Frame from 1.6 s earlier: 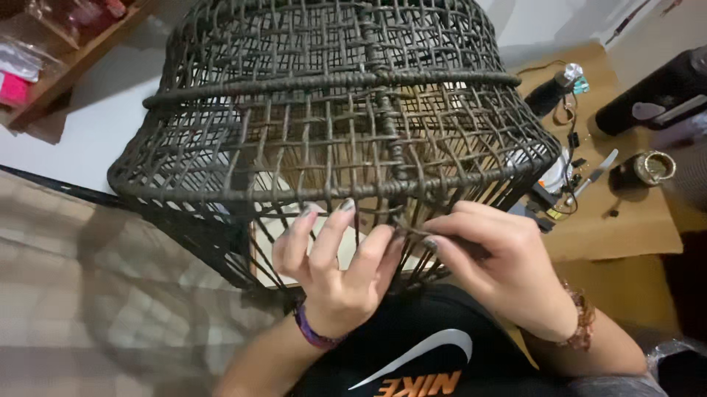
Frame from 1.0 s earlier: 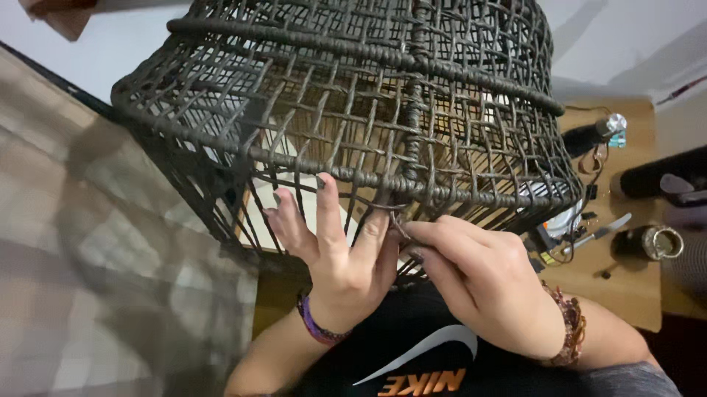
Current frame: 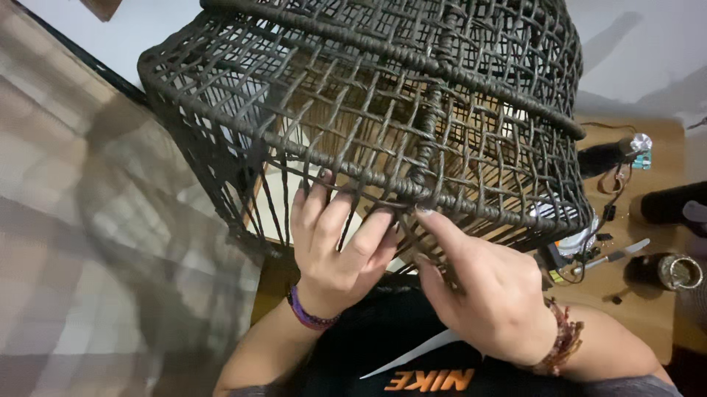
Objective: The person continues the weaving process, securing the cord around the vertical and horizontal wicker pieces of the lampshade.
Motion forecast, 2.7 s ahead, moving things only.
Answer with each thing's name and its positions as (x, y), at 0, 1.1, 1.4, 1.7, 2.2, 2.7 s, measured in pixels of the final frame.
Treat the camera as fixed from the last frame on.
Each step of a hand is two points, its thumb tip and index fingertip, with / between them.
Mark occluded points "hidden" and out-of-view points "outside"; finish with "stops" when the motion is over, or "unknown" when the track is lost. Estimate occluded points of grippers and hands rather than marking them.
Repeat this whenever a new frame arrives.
dark brown weaving cord: (407, 228) (405, 230) (405, 232) (414, 233) (445, 225) (485, 222)
left hand: (393, 222)/(387, 213) (395, 224)/(387, 208) (392, 226)/(387, 208) (389, 225)/(386, 201) (387, 236)/(383, 214) (427, 236)/(397, 173)
right hand: (425, 260)/(430, 217) (419, 256)/(421, 216) (418, 255)/(421, 219) (438, 266)/(435, 258) (481, 251)/(466, 243) (509, 255)/(496, 244)

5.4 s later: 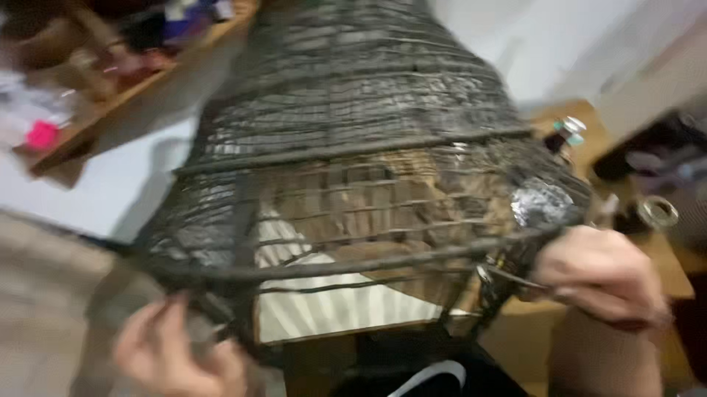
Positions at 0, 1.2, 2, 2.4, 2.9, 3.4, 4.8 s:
dark brown weaving cord: (510, 277) (441, 260) (490, 300) (501, 354) (603, 362) (577, 368) (596, 380)
left hand: (224, 336)/(186, 302) (409, 253)/(393, 227) (428, 299)/(440, 297) (458, 337)/(470, 304) outside/(541, 368) outside/(539, 390) outside/(573, 365)
right hand: (571, 297)/(563, 304) (482, 277)/(467, 271) (559, 307)/(552, 297) (577, 382)/(551, 383) (658, 358)/(642, 348) (625, 344)/(631, 341) (609, 385)/(619, 378)

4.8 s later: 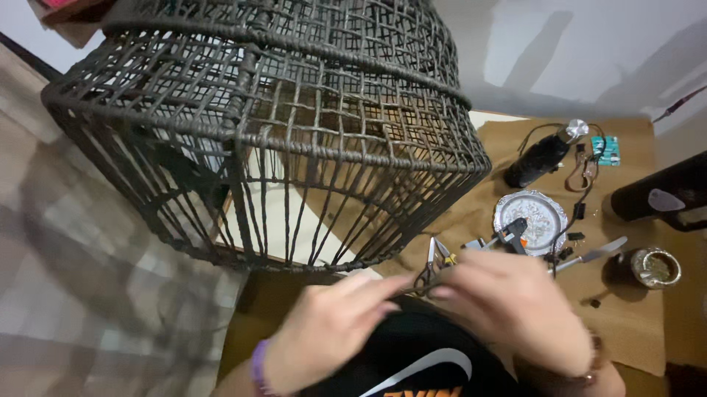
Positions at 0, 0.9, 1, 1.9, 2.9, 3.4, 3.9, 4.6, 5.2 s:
dark brown weaving cord: (425, 287) (383, 275) (382, 281) (358, 286) (254, 263) (215, 198) (219, 199) (288, 235) (288, 187)
left hand: (389, 310)/(404, 271) (311, 299)/(338, 274) (338, 307)/(357, 281) (325, 297)/(326, 298) (243, 275)/(245, 267) (183, 234)/(172, 218) (203, 221)/(188, 220) (231, 206)/(229, 194) (270, 194)/(251, 218)
right hand: (436, 291)/(449, 286) (440, 283)/(440, 275) (397, 299)/(402, 292) (387, 288)/(388, 270) (252, 264)/(265, 256) (280, 239)/(283, 233) (288, 211)/(285, 190) (309, 269)/(313, 249) (324, 207)/(324, 179)

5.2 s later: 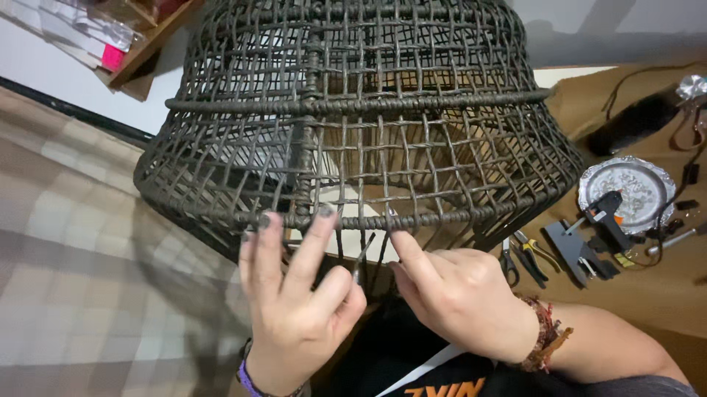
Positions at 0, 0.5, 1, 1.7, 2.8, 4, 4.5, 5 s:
dark brown weaving cord: (362, 256) (414, 284) (408, 249) (462, 269) (495, 262) (457, 239) (459, 228) (465, 227)
left hand: (348, 268)/(334, 293) (380, 292)/(344, 246) (384, 258)/(373, 271) (458, 272)/(437, 276) (489, 262)/(474, 250) (440, 246)/(435, 238) (424, 232)/(422, 214) (419, 228)/(406, 208)
right hand: (399, 264)/(395, 237) (453, 319)/(457, 315) (429, 248)/(432, 236) (488, 273)/(476, 253) (518, 263)/(504, 251) (473, 249)/(489, 244) (474, 251)/(492, 234) (500, 235)/(502, 228)

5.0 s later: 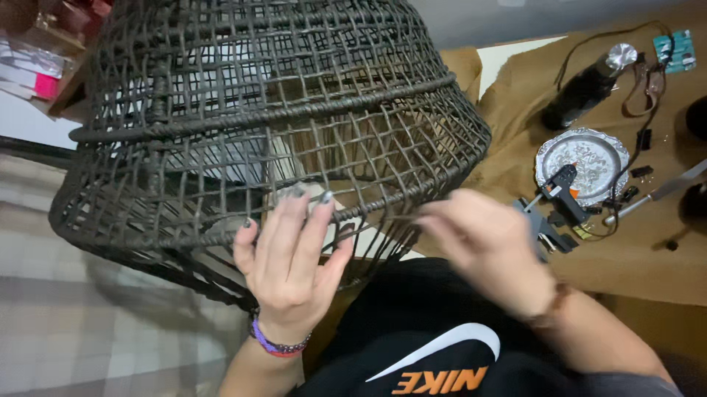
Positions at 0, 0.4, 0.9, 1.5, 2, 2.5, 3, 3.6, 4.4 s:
dark brown weaving cord: (395, 218) (386, 220) (406, 214) (425, 217) (400, 224) (396, 217) (392, 221) (448, 214) (442, 212)
left hand: (344, 225)/(325, 208) (344, 234)/(340, 216) (335, 224)/(332, 209) (339, 228)/(337, 214) (339, 227)/(339, 217) (341, 225)/(338, 215) (340, 224)/(338, 212) (335, 223)/(340, 210) (334, 226)/(344, 214)
right hand: (428, 224)/(430, 216) (410, 231)/(417, 223) (449, 224)/(450, 220) (482, 227)/(479, 222) (440, 246)/(436, 225) (431, 245)/(432, 214) (420, 244)/(428, 222) (531, 215)/(534, 212) (524, 203)/(525, 210)

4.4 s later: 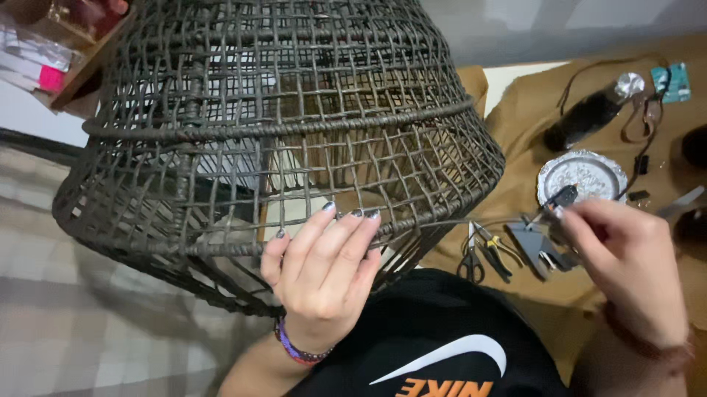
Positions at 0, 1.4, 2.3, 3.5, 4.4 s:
dark brown weaving cord: (464, 222) (260, 271) (192, 250) (267, 273) (273, 277)
left hand: (363, 231)/(374, 219) (173, 288)/(172, 279) (209, 269)/(208, 252) (200, 278)/(200, 257) (153, 312)/(156, 295)
right hand: (551, 216)/(552, 223) (352, 258)/(358, 255) (188, 270)/(190, 256) (394, 247)/(409, 239) (411, 265)/(414, 263)

